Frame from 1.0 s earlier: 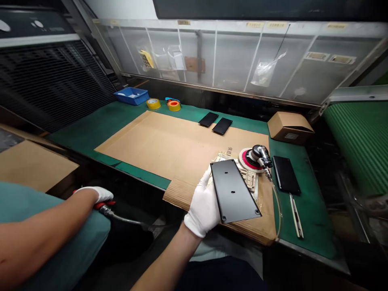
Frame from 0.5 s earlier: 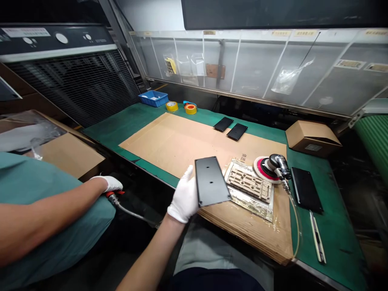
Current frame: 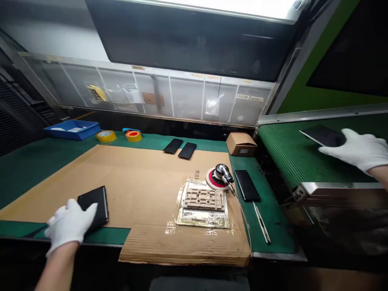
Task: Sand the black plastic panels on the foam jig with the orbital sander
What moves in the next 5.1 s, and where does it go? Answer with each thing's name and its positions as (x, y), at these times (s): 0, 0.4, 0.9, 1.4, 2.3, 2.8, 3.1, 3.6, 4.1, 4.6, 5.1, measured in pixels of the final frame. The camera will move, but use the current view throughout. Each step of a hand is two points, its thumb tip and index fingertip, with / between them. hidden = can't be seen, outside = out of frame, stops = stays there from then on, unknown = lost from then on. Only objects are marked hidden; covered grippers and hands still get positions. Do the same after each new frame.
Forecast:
black plastic panel: (94, 208) (107, 211) (107, 211) (107, 211) (107, 211) (107, 211) (107, 211) hidden hidden hidden hidden
black plastic panel: (323, 136) (186, 226) (180, 256) (189, 265) (191, 281) (191, 282) (187, 277) (201, 206) (214, 201) (203, 215) (203, 215)
orbital sander with red pad: (219, 176) (219, 176) (219, 176) (219, 176) (219, 176) (219, 176) (219, 176) (219, 176) (220, 177) (220, 178) (199, 199)
white utility knife: (261, 223) (261, 223) (263, 215) (254, 225) (215, 267) (216, 275) (242, 244) (265, 216) (265, 220) (265, 230) (265, 230)
left hand: (105, 201)/(90, 201) (186, 222)/(204, 204) (163, 235)/(207, 229) (188, 255)/(198, 251) (190, 263)/(196, 258) (189, 264)/(196, 260) (186, 259)/(192, 260) (208, 198)/(211, 189) (215, 211)/(218, 193) (197, 184)/(196, 171) (205, 171)/(207, 173)
right hand: (305, 146)/(330, 139) (212, 228)/(211, 204) (262, 220)/(265, 214) unknown

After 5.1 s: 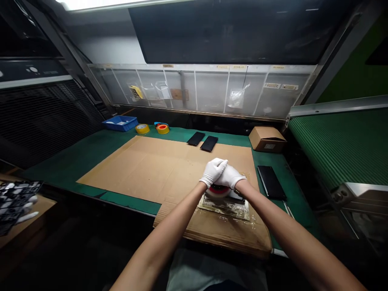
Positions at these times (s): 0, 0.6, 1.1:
left hand: (226, 160)/(228, 162) (212, 160)/(215, 164) (214, 159)/(218, 162)

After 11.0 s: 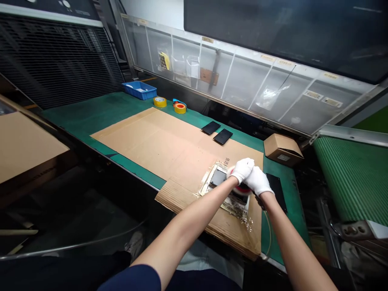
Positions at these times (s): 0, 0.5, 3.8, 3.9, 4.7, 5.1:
orbital sander with red pad: (241, 184) (247, 188) (241, 182) (236, 182) (230, 182) (227, 189)
left hand: (252, 159)/(254, 167) (258, 169)/(261, 176) unknown
right hand: (243, 176)/(247, 172) (248, 180)/(251, 177) (236, 172)/(238, 162) (235, 170)/(237, 160) (234, 178)/(233, 173) (232, 189)/(230, 179)

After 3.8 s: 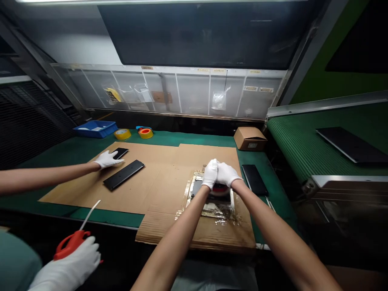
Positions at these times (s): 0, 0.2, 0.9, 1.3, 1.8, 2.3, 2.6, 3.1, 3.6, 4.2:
orbital sander with red pad: (219, 188) (214, 189) (207, 193) (205, 201) (205, 205) (202, 195) (205, 198) (223, 202) (199, 199) (198, 186)
right hand: (211, 180)/(212, 168) (210, 179)/(210, 168) (210, 187)/(209, 182) (211, 198)/(208, 189) (210, 200)/(207, 191) (207, 196)/(205, 187) (209, 195)/(207, 186) (229, 200)/(225, 191) (205, 198)/(203, 191) (202, 185)/(201, 173)

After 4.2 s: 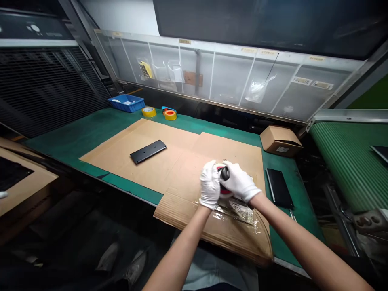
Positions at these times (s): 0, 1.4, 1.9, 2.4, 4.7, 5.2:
black plastic panel: hidden (211, 186) (162, 168) (158, 172) stops
black plastic panel: (381, 154) (381, 154) (300, 172) (251, 183) (223, 268) (219, 262)
orbital sander with red pad: (224, 179) (255, 174) stops
white utility knife: (293, 217) (293, 217) (293, 217) hidden (239, 255) outside
left hand: (214, 172)/(217, 165) (198, 177)/(223, 175) (149, 165)/(164, 161) (178, 189)/(195, 180) (229, 234)/(234, 219) unknown

